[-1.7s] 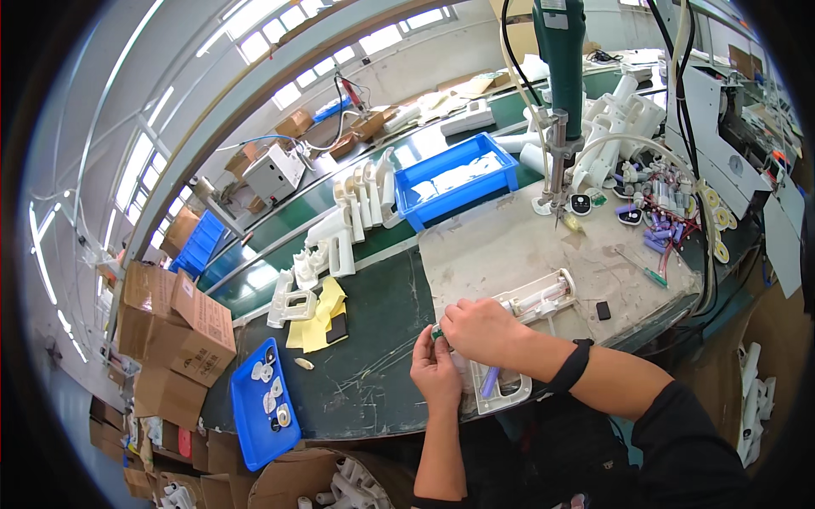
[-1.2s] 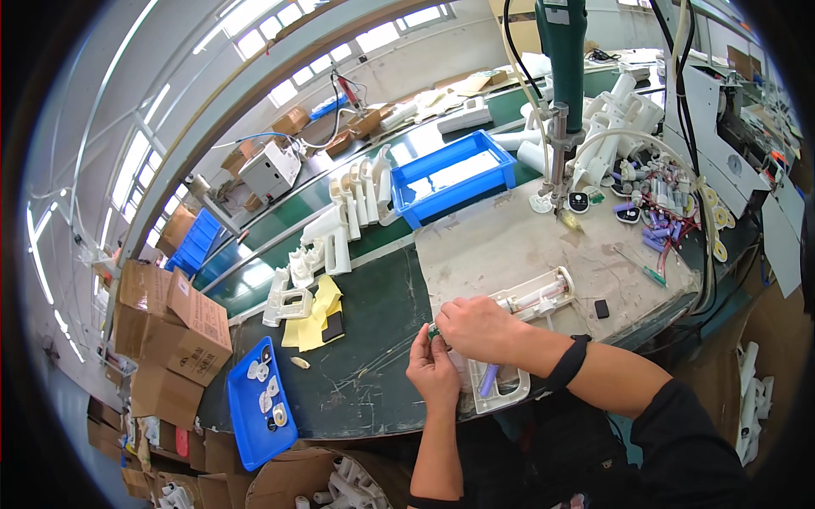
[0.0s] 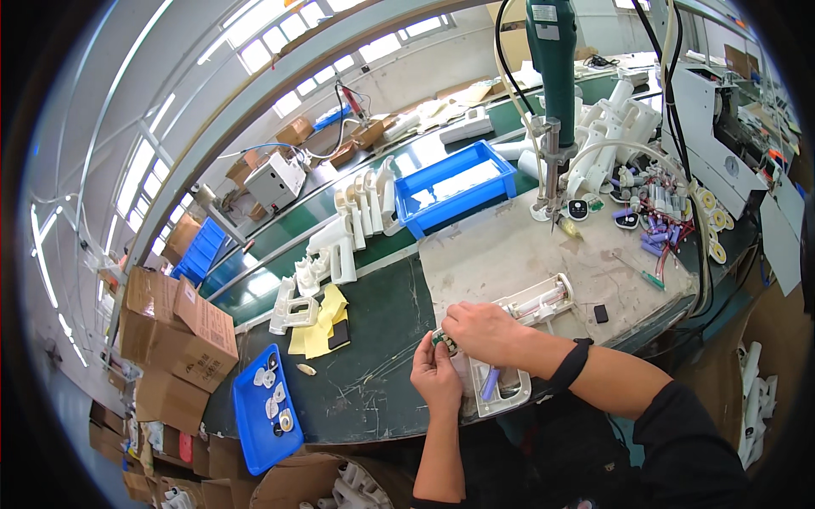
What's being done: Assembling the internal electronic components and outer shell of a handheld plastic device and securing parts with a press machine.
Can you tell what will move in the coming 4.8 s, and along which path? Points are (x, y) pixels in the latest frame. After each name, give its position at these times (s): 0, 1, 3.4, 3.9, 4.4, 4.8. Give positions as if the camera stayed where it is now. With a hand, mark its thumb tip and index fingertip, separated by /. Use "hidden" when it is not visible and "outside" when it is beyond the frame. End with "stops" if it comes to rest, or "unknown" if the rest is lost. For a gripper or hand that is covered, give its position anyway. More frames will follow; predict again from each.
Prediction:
left hand: (441, 343)/(432, 332) (444, 343)/(436, 331) (469, 321)/(457, 313) (471, 320)/(452, 305) (453, 340)/(447, 331) (457, 341)/(447, 344)
right hand: (460, 335)/(458, 329) (489, 339)/(488, 323) unknown

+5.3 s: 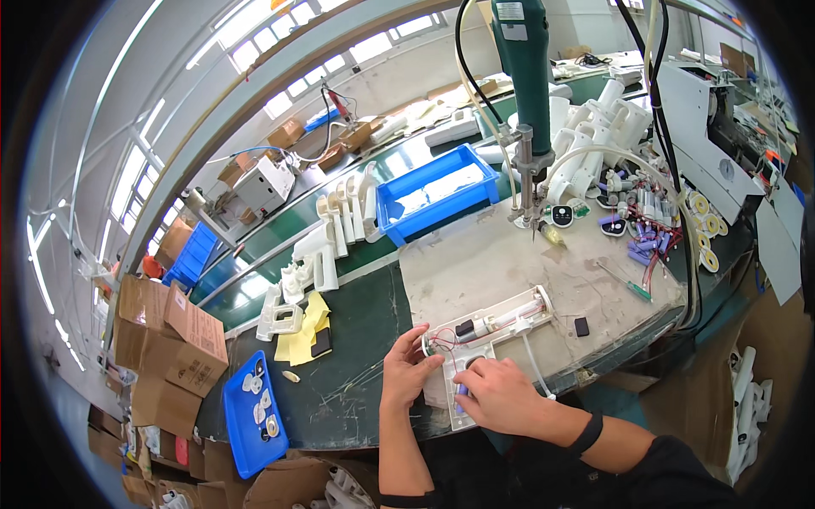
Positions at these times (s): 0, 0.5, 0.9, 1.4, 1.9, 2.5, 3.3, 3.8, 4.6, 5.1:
black foam pad: (582, 327) (582, 327) (582, 327) (582, 327) (582, 327) (582, 327) (582, 327) (582, 327) (459, 395) (460, 393)
left hand: (446, 358)/(426, 328) (431, 352)/(428, 333) (425, 349)/(422, 333) (463, 392)/(452, 378) (466, 384)/(456, 373) (460, 378)/(454, 367) (464, 381)/(458, 366) (430, 394)/(429, 377) (438, 393)/(434, 377) (439, 392)/(435, 376)
right hand: (463, 399)/(462, 383) (464, 400)/(467, 385) (463, 400)/(464, 384) (466, 383)/(466, 378) (477, 366)/(476, 355) (475, 367)/(471, 359) (482, 368)/(478, 361) (582, 340)/(577, 312) (467, 405)/(464, 390) (469, 401)/(469, 389)

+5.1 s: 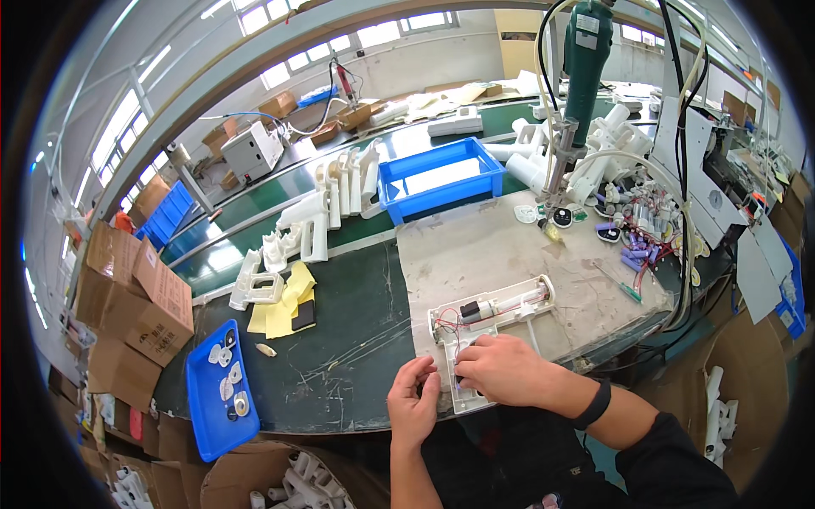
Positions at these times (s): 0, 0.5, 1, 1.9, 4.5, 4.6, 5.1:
left hand: (435, 376)/(431, 359) (429, 382)/(426, 364) (426, 379)/(425, 364) (378, 368)/(375, 360) (420, 355)/(418, 353) (413, 359)/(412, 354) (423, 362)/(415, 356)
right hand: (467, 386)/(468, 374) (479, 380)/(475, 360) (566, 320)/(565, 319) (563, 319)/(562, 325) (582, 295)/(582, 287) (585, 309)/(585, 306) (575, 324)/(577, 330)

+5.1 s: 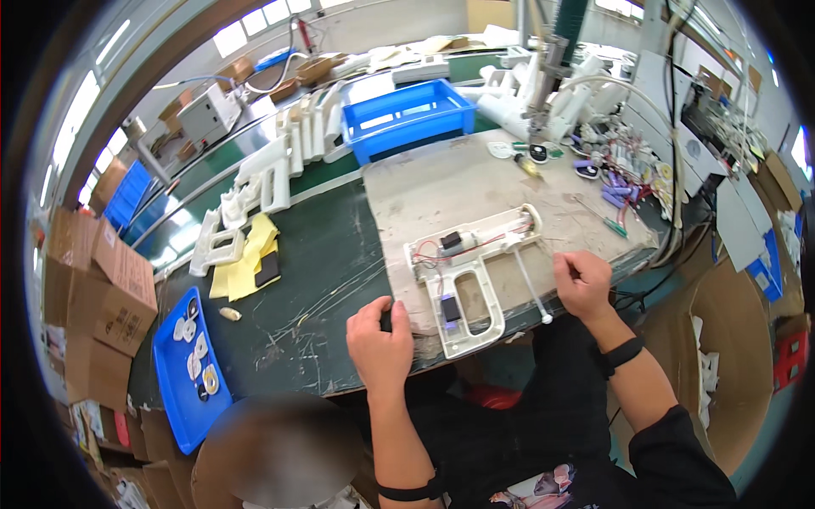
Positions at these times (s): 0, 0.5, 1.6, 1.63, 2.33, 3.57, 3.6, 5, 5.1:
white vented cover shell: hidden hidden hidden hidden hidden (565, 139) (567, 151) (476, 233) (480, 226)
left hand: (397, 307)/(387, 302) (384, 310)/(374, 306) (364, 315)/(360, 314) (363, 314)/(360, 313) (367, 320)/(361, 317) (375, 319)/(368, 312) (373, 321)/(368, 314) (383, 271)/(372, 255) (387, 274)/(377, 259)
right hand: (559, 256)/(561, 262) (547, 259)/(553, 268) (546, 266)/(555, 274) (547, 265)/(555, 274) (576, 228)/(576, 233) (567, 182)/(573, 168) (568, 196)/(576, 182) (542, 239)/(538, 184) (548, 234)/(543, 178)

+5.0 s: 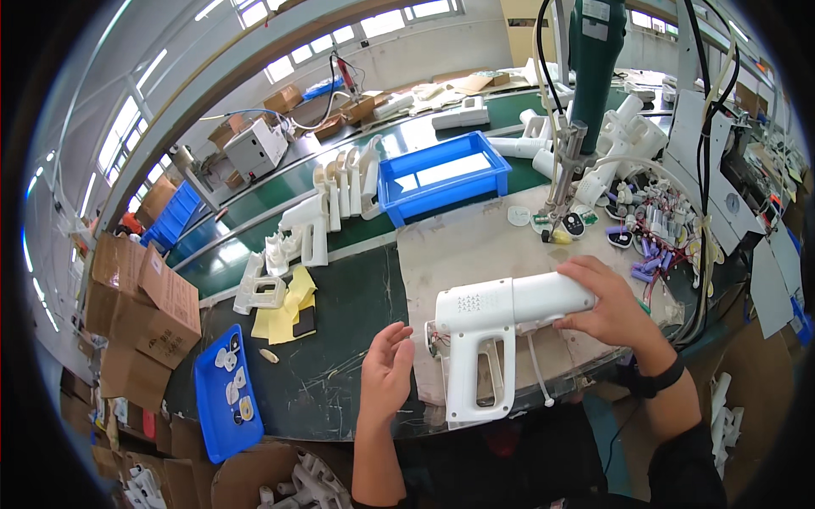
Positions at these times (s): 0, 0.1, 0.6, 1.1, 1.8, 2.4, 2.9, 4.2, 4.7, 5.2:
white vented cover shell: (497, 318) (502, 311) (483, 336) (477, 335) (476, 332) (477, 329) (491, 324) (366, 357) stops
white tube with connector: (536, 366) (536, 366) (536, 366) (536, 366) (536, 366) (536, 366) (536, 366) (536, 366) (519, 369) (502, 371)
left hand: (409, 344)/(402, 325) (413, 346)/(407, 328) (416, 331)/(419, 317) (425, 325)/(429, 316) (425, 325)/(426, 317) (433, 324)/(416, 306) (493, 337)/(493, 292) (523, 309)/(520, 305) (504, 303)/(510, 291) (494, 335)/(491, 304)
right hand: (560, 327)/(563, 271) (567, 321)/(569, 265) (545, 340)/(542, 289) (532, 336)/(527, 292) (530, 310)/(530, 280) (533, 306)/(541, 279) (543, 327)/(553, 290) (560, 328)/(550, 293) (560, 320)/(557, 282) (509, 332)/(510, 325)

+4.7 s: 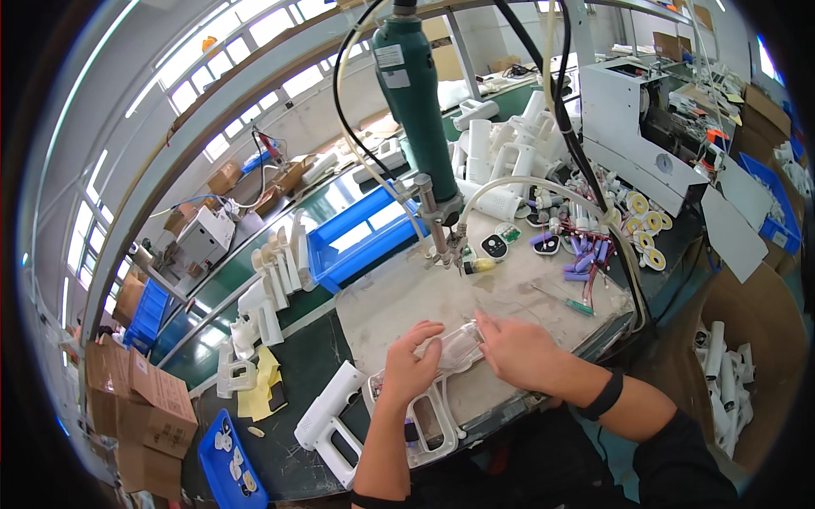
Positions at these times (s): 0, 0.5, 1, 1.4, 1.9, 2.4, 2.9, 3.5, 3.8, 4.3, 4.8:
white tube with connector: (465, 403) (450, 407) (457, 423) (465, 428) (462, 442) (447, 456) (452, 462) (444, 443) stops
left hand: (437, 345)/(440, 331) (440, 374)/(430, 346) (433, 372)/(429, 353) (438, 375)/(429, 359) (432, 379)/(425, 369) (432, 370)/(422, 370) (437, 375)/(432, 365) (441, 374)/(440, 358) (442, 376)/(439, 366) stops
right hand: (494, 348)/(482, 313) (450, 369)/(451, 362) (428, 375)/(431, 371) (429, 384)/(429, 381) (428, 395)/(439, 388) (430, 396)/(439, 394) (445, 382)/(456, 381) (433, 381)/(445, 384) (435, 383)/(449, 387) (436, 376)/(450, 375) (435, 392)/(452, 395)

